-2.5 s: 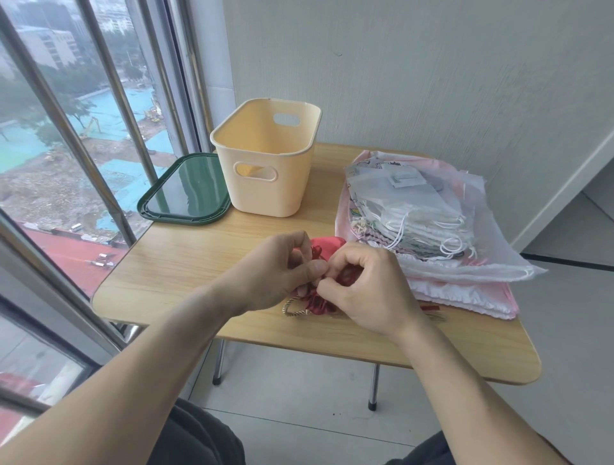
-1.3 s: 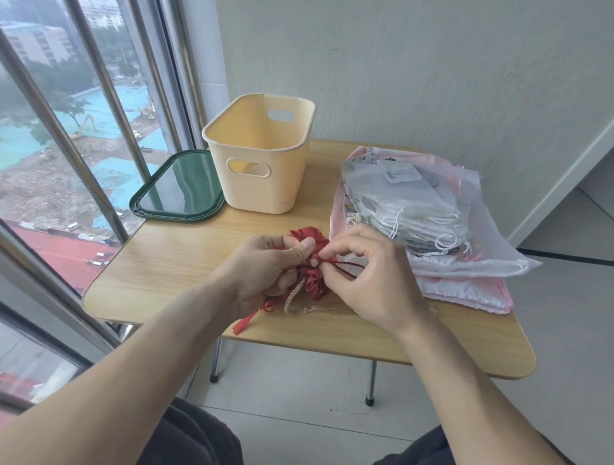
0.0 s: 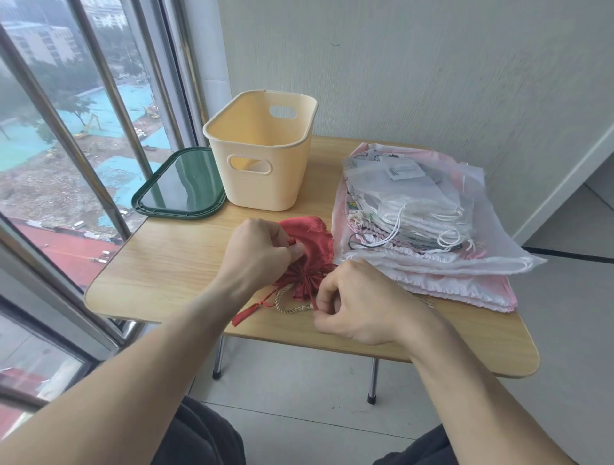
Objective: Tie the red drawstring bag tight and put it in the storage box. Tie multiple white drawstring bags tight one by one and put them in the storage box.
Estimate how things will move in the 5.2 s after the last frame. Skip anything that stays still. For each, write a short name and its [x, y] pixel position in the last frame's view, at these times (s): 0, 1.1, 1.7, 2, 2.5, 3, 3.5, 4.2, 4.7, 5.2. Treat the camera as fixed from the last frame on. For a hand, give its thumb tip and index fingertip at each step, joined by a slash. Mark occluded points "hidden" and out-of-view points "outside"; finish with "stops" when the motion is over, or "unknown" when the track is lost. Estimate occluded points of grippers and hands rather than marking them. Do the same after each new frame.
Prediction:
red drawstring bag with tassels: [307, 251] [292, 230] [258, 56] [253, 17] [290, 94] [272, 140] stops
white drawstring bag with small packet: [396, 189] [396, 189] [396, 189] [396, 189] [396, 189] [396, 189] [397, 187] [367, 199] [365, 193] [372, 194]
left hand: [301, 245]/[284, 255] [295, 189]/[289, 219] [246, 32]/[231, 10] [244, 22]/outside [283, 93]/[277, 88] [288, 103]/[291, 113] [422, 221]/[413, 200] [338, 205]/[342, 190] [328, 207]/[337, 229] [298, 170]/[294, 187]
right hand: [319, 314]/[330, 321] [326, 233]/[330, 214] [355, 210]/[354, 206] [349, 219]/[347, 215] [341, 233]/[337, 231] [346, 230]/[342, 228] [430, 222]/[436, 205] [395, 218]/[403, 203] [413, 213]/[410, 195] [461, 189]/[459, 189]

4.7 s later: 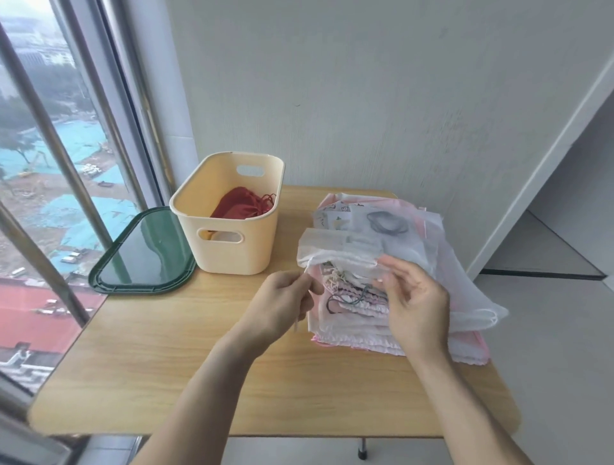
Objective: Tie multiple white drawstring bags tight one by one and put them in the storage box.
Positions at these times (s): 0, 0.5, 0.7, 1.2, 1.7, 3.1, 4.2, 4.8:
white drawstring bag with small packet: [338, 251] [345, 253] [344, 254] [343, 273] [324, 273] [297, 304] [306, 311] [300, 313]
left hand: [304, 275]/[314, 298] [271, 240]/[269, 260] [268, 241]/[266, 245] [306, 253]/[287, 283] [277, 262]/[276, 277] [297, 292]/[294, 266] [320, 335]/[310, 336] [315, 317]/[297, 331]
right hand: [386, 274]/[381, 258] [426, 252]/[425, 251] [438, 250]/[435, 249] [415, 259]/[418, 261] [350, 297]/[338, 301] [336, 313]/[341, 314] [370, 272]/[366, 255] [312, 318]/[318, 331]

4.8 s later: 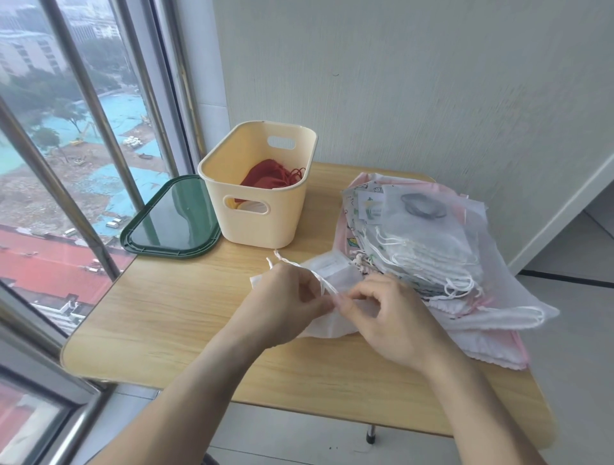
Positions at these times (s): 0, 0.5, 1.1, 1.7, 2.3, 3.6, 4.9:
white drawstring bag with small packet: [321, 292] [323, 298] [330, 309] [319, 314] [316, 307] [307, 282] [316, 293]
left hand: [337, 298]/[317, 310] [344, 276]/[354, 268] [342, 287]/[351, 283] [342, 293]/[336, 287] [339, 280]/[339, 305] [313, 269]/[306, 287] [316, 263]/[305, 297]
right hand: [334, 299]/[339, 312] [342, 290]/[333, 289] [343, 280]/[334, 294] [331, 311]/[322, 292] [332, 295]/[348, 294] [439, 231]/[412, 220] [340, 300]/[339, 308]

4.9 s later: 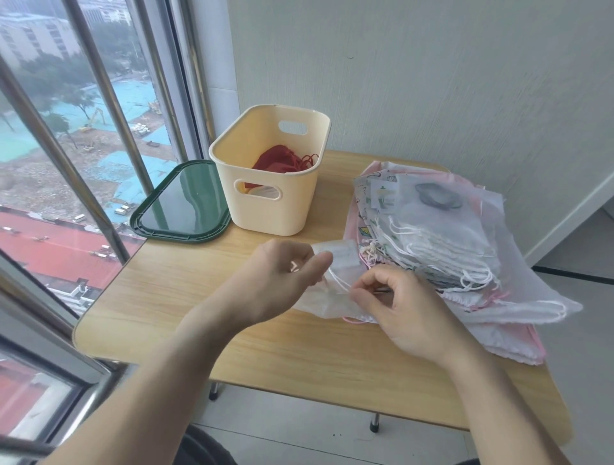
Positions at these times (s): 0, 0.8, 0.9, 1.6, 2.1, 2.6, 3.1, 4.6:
white drawstring bag with small packet: [329, 281] [317, 289] [316, 294] [307, 322] [310, 327] [310, 328] [314, 321] [324, 302]
left hand: [330, 250]/[318, 285] [344, 278]/[340, 298] [347, 287]/[349, 308] [337, 270]/[327, 296] [337, 275]/[326, 301] [337, 275]/[332, 278] [341, 275]/[331, 289] [338, 265]/[323, 268]
right hand: [352, 289]/[352, 297] [346, 275]/[344, 290] [345, 275]/[347, 290] [342, 290]/[342, 290] [335, 295]/[336, 296] [347, 287]/[350, 292] [339, 268]/[344, 281] [329, 281]/[335, 292]

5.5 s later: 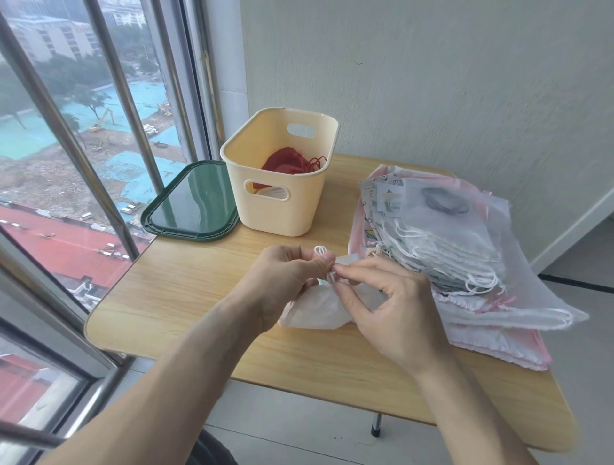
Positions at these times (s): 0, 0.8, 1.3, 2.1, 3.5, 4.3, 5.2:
white drawstring bag with small packet: [321, 302] [317, 294] [318, 299] [336, 304] [295, 115] [304, 159] [314, 158]
left hand: [335, 255]/[331, 270] [315, 249]/[307, 262] [313, 258]/[309, 268] [355, 287]/[334, 286] [277, 80]/[272, 92] [317, 134]/[319, 118] [300, 173]/[291, 177]
right hand: [339, 282]/[338, 264] [340, 283]/[342, 286] [331, 327]/[340, 333] [362, 280]/[369, 296] [370, 256]/[374, 243] [343, 278]/[343, 257] [343, 279]/[337, 267]

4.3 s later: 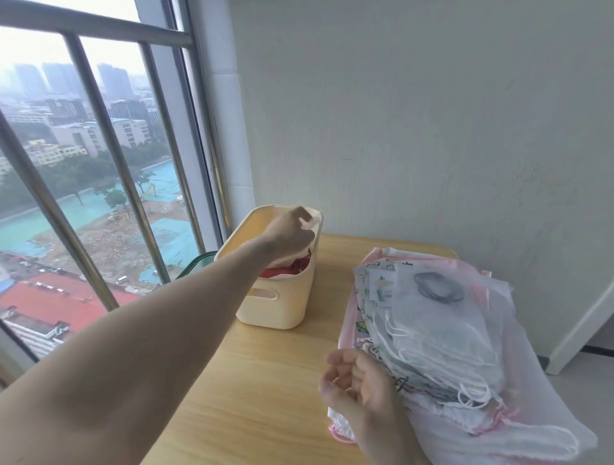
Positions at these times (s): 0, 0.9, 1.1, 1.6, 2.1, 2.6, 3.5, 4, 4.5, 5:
white drawstring bag with small packet: [293, 255] [305, 250] [292, 250] stops
white drawstring bag with coiled cable: [441, 312] [441, 312] [441, 312] [441, 312] [410, 322] [343, 340] [331, 334] [334, 340] [327, 364] [325, 369]
left hand: [304, 232]/[307, 216] [293, 265]/[286, 267] [299, 221]/[307, 221] [415, 362]/[427, 334] [373, 341]/[384, 325] [287, 380]/[296, 363] [240, 323]/[244, 334] [251, 314]/[253, 341] [288, 371]/[260, 405] [259, 327]/[246, 367]
right hand: [319, 394]/[322, 366] [317, 396]/[316, 377] [339, 385]/[339, 368] [487, 373]/[484, 356] [446, 382]/[453, 373] [383, 396]/[367, 390] [401, 364]/[401, 407] [441, 347]/[441, 391] [349, 385]/[347, 415] [344, 406]/[372, 455]

